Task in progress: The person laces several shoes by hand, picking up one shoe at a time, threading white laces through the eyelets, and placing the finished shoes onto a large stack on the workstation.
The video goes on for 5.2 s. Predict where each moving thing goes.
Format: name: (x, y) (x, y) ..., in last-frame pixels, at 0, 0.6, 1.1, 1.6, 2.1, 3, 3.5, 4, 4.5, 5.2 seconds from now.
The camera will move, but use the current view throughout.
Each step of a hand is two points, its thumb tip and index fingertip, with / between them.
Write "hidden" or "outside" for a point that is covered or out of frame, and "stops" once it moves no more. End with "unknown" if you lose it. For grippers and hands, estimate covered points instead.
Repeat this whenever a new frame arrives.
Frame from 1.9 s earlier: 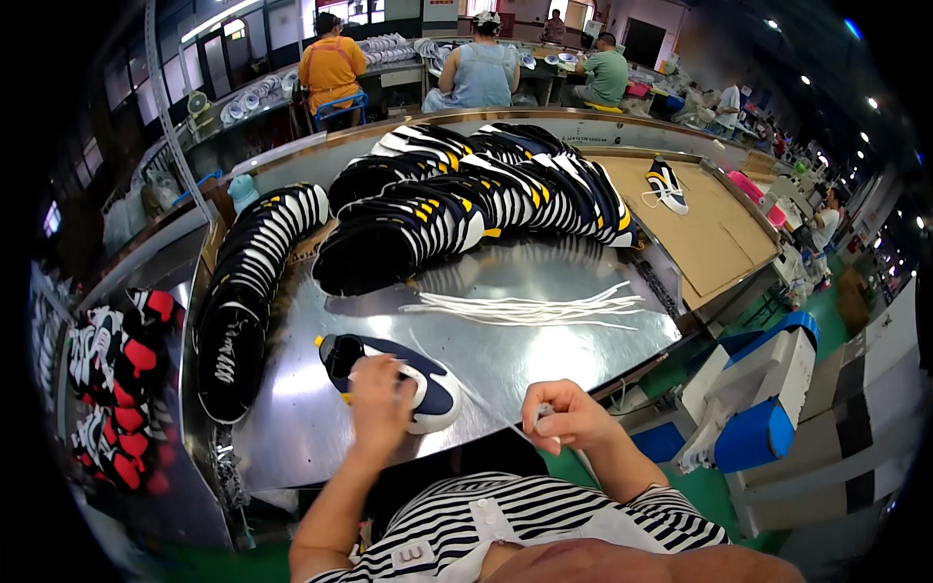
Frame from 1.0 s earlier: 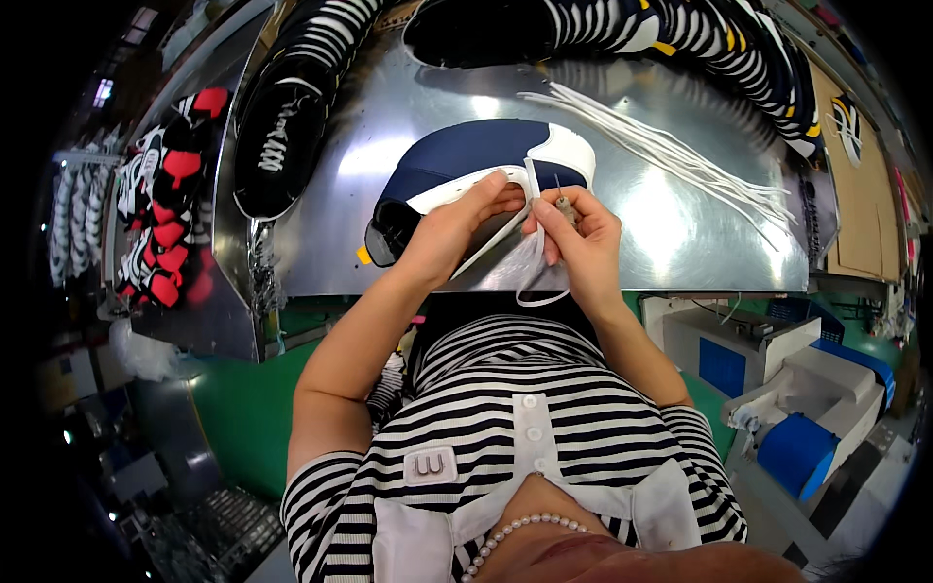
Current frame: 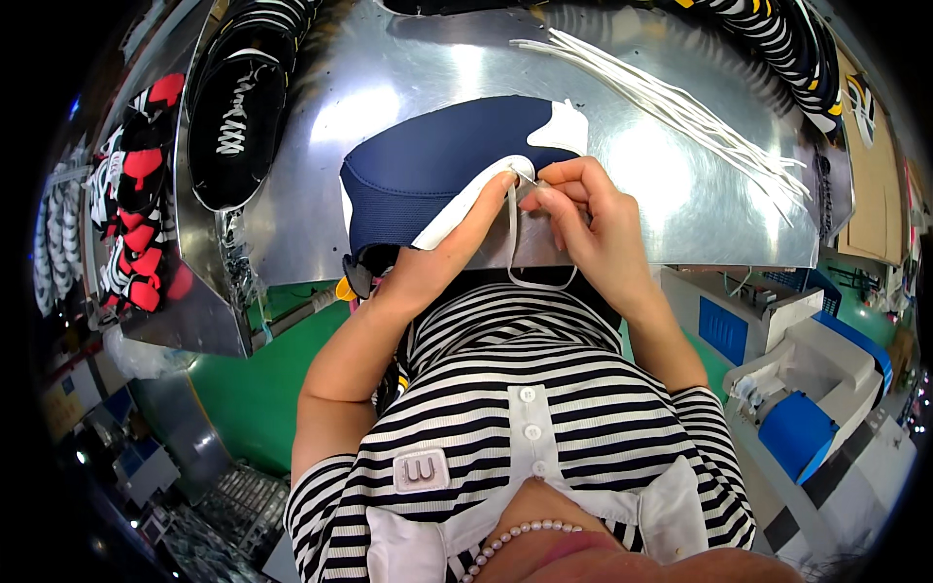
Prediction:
navy and white shoe upper: (459, 175) (451, 208) (461, 173) (458, 162) (330, 81) (470, 175) (477, 183) (481, 183) (466, 183) (479, 185)
white shoelace: (515, 240) (519, 235) (510, 261) (520, 258) (468, 164) (547, 202) (531, 175) (531, 189) (511, 251) (511, 246)
lacing awl with wrapped handle: (545, 187) (533, 190) hidden hidden hidden (563, 142) (551, 207) (556, 211) (611, 176) (604, 175)
left hand: (505, 185)/(508, 183) (497, 203)/(496, 172) (460, 165)/(485, 177) (488, 216)/(482, 194) (361, 119)/(335, 76) (526, 189)/(504, 185) (516, 180)/(493, 177) (498, 214)/(510, 197) (507, 209)/(499, 219) (484, 187)/(479, 188)
right hand: (540, 194)/(547, 186) (538, 194)/(540, 178) (571, 186)/(593, 141) (576, 146)/(582, 140) (571, 314)/(582, 312) (538, 137)/(550, 111) (547, 210)/(554, 207) (549, 220)/(559, 204) (557, 191)/(587, 146) (557, 180)/(579, 156)

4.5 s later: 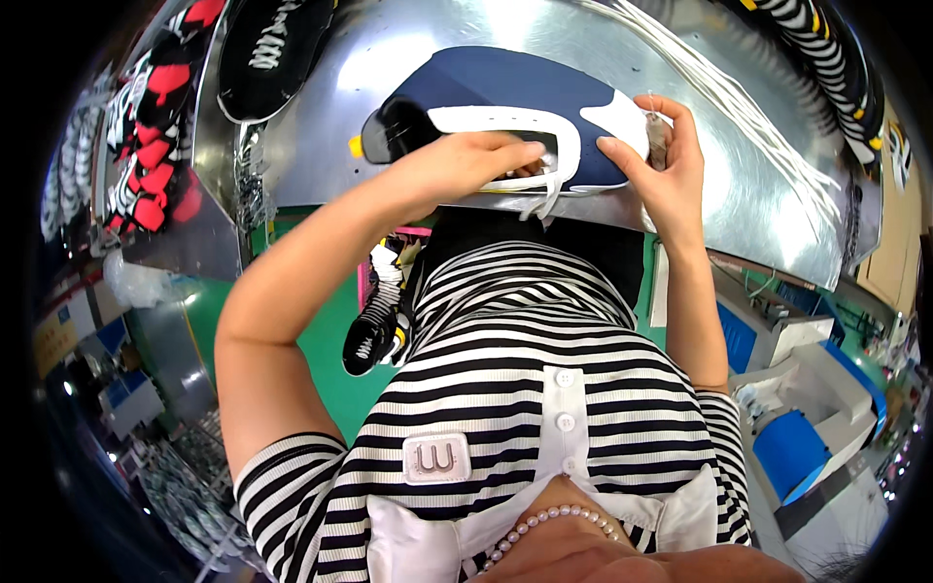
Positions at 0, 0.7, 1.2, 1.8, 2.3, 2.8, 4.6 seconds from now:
navy and white shoe upper: (507, 120) (519, 124) (562, 126) (577, 120) (534, 125) (544, 129) (534, 131)
white shoelace: (542, 197) (544, 191) (385, 101) (615, 165) (586, 184) (591, 187) (578, 138)
lacing awl with wrapped handle: (657, 138) (649, 139) (697, 161) (652, 139) (612, 135) (640, 166) hidden
left hand: (546, 150)/(533, 164) (526, 124)/(519, 126) (225, 100)/(220, 98) (613, 117)/(618, 102) (574, 124)/(559, 140) (576, 138)/(567, 137) (432, 153)/(424, 143)
right hand: (601, 143)/(636, 106) (602, 133)/(624, 117) (663, 143)/(670, 129) (619, 137)/(615, 125) (581, 136)/(606, 108) (615, 155)/(621, 153) (612, 88)/(621, 76)

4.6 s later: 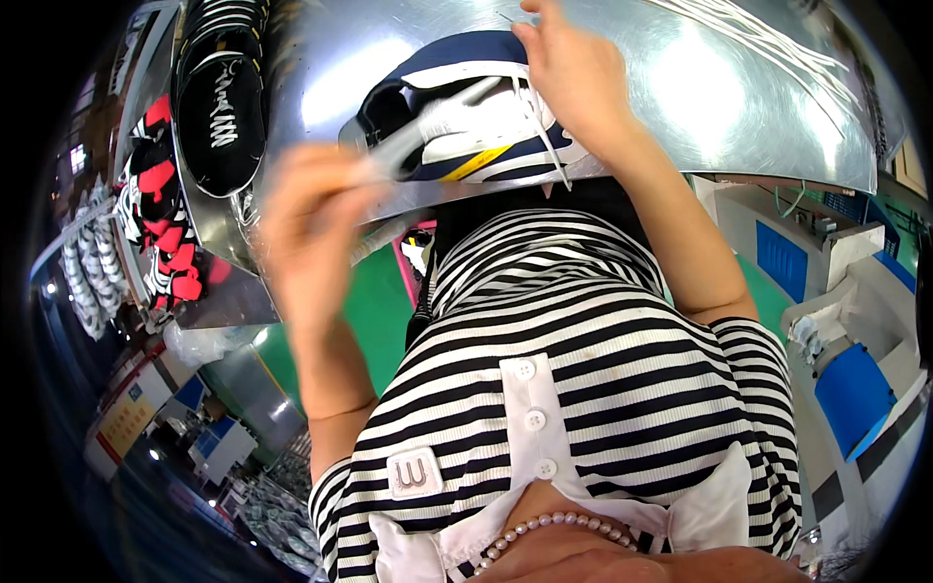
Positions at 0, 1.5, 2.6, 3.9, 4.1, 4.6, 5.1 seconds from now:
navy and white shoe upper: (466, 109) (460, 117) (442, 127) (466, 104) (439, 72) (440, 49) (463, 87)
white shoelace: (474, 109) (508, 157) (503, 134) (513, 104) (503, 105) (516, 57) (526, 72)
lacing awl with wrapped handle: hidden (510, 121) (536, 108) (562, 137) (568, 125) (585, 87) (576, 58)
left hand: (333, 195)/(318, 192) (502, 172)/(477, 158) (459, 120)/(423, 98) (491, 147)/(471, 114) (471, 105)/(454, 86) (498, 106)/(472, 77) (508, 115)/(494, 86)
right hand: (525, 31)/(535, 14) (502, 135)/(494, 118) (503, 111)/(510, 96) (535, 151)/(552, 143) (563, 237)/(569, 225) (535, 117)/(535, 120) (542, 62)/(547, 50)

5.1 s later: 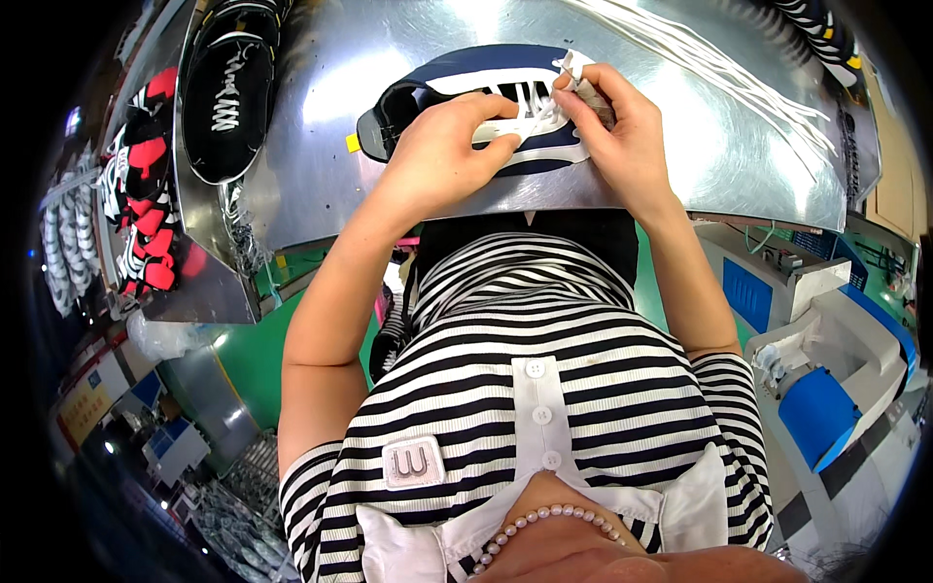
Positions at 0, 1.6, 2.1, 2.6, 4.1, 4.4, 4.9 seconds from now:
navy and white shoe upper: (481, 109) (478, 113) (463, 117) (486, 114) (458, 130) (454, 134) (473, 133)
white shoelace: (542, 105) (527, 154) (516, 168) (537, 127) (508, 139) (492, 151) (512, 145)
lacing awl with wrapped handle: (590, 99) (702, 160) (527, 116) hidden hidden hidden (549, 93)
left hand: (519, 142)/(509, 112) (496, 166)/(494, 156) (502, 167)/(499, 157) (514, 174)/(513, 155) (487, 122)/(463, 86) (475, 128)/(461, 95) (486, 125)/(445, 71)
right hand: (560, 99)/(565, 88) (649, 147)/(658, 126) (506, 123)/(507, 106) (728, 2)/outside (522, 115)/(529, 99) (512, 125)/(504, 98) (527, 93)/(529, 79)

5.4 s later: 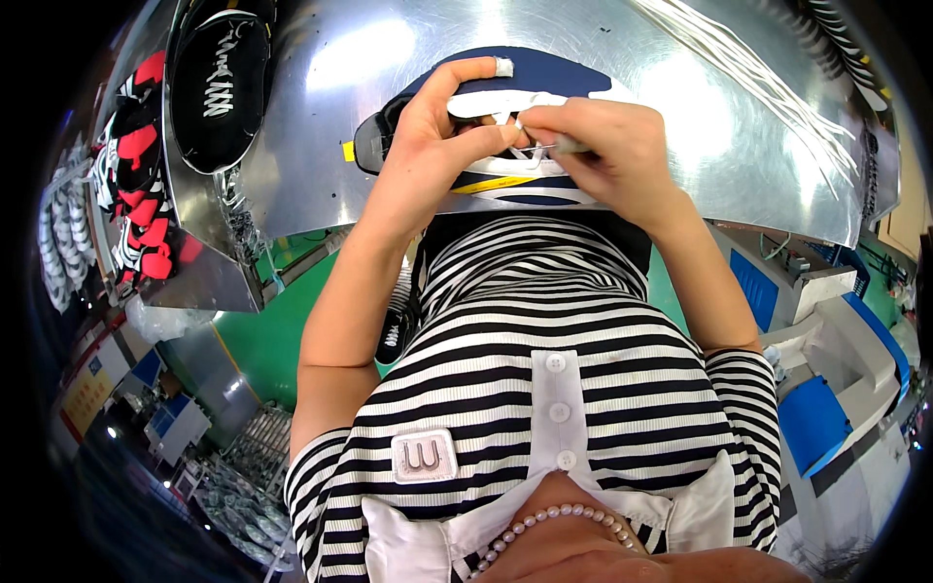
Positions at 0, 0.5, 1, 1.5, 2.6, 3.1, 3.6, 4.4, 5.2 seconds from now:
navy and white shoe upper: (496, 124) (533, 117) (519, 121) (503, 128) (526, 118) (530, 134) (532, 139) (157, 184) (181, 125)
white shoelace: (528, 146) (524, 133) (551, 131) (543, 97) (582, 123) (565, 122) (575, 127) hidden hidden
lacing awl with wrapped handle: (566, 143) (528, 292) (589, 176) (584, 127) (654, 99) (605, 88) (639, 115) (625, 50) hidden
left hand: (514, 132)/(504, 73) (514, 68)/(500, 41) (510, 161)/(502, 138) (533, 146)/(515, 114) (551, 168)/(547, 138) (540, 118)/(509, 109) (531, 117)/(517, 89) (259, 104)/(232, 116) outside
right hand: (545, 143)/(531, 120) (493, 291)/(489, 290) (552, 174)/(554, 168) (543, 119)/(545, 118) (622, 91)/(624, 82) (594, 98)/(600, 86) (619, 116)/(622, 112) (594, 43)/(601, 38) (577, 12)/(588, 6)

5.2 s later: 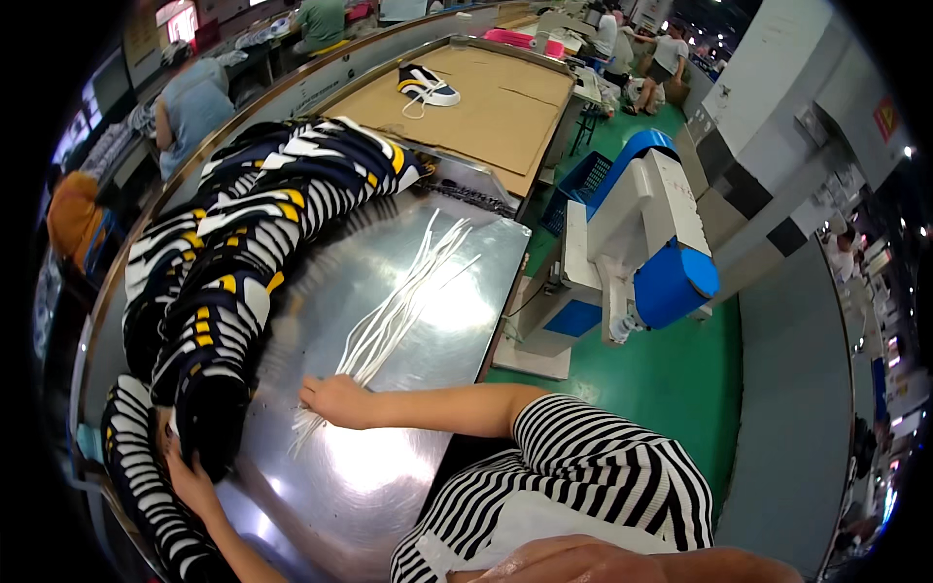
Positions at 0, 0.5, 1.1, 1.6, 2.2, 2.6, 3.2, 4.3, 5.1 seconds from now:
lacing awl with wrapped handle: hidden hidden (612, 306) (354, 474) (348, 463) (355, 469) (355, 456) (358, 410) (422, 451)
navy and white shoe upper: (211, 415) (218, 462) (352, 533) (353, 544) (313, 510) (322, 510) (321, 513) (319, 507) (340, 528)
white shoelace: (343, 364) (315, 373) (540, 442) (402, 508) (374, 495) (382, 497) (379, 499) (381, 501) (403, 473)
left hand: (190, 454)/(171, 435) (218, 529)/(211, 531) (377, 513)/(357, 504) (338, 530)/(353, 542) (324, 494)/(332, 476) (332, 492)/(326, 479) (340, 492)/(332, 484) (356, 515)/(343, 507) (365, 530)/(352, 525)
right hand: (312, 407)/(311, 397) (282, 395)/(283, 385) (578, 375)/(567, 351) (348, 493)/(345, 489) (343, 482)/(332, 464) (351, 487)/(336, 466) (353, 466)/(345, 457) (346, 434)/(345, 422) (413, 477)/(410, 475)

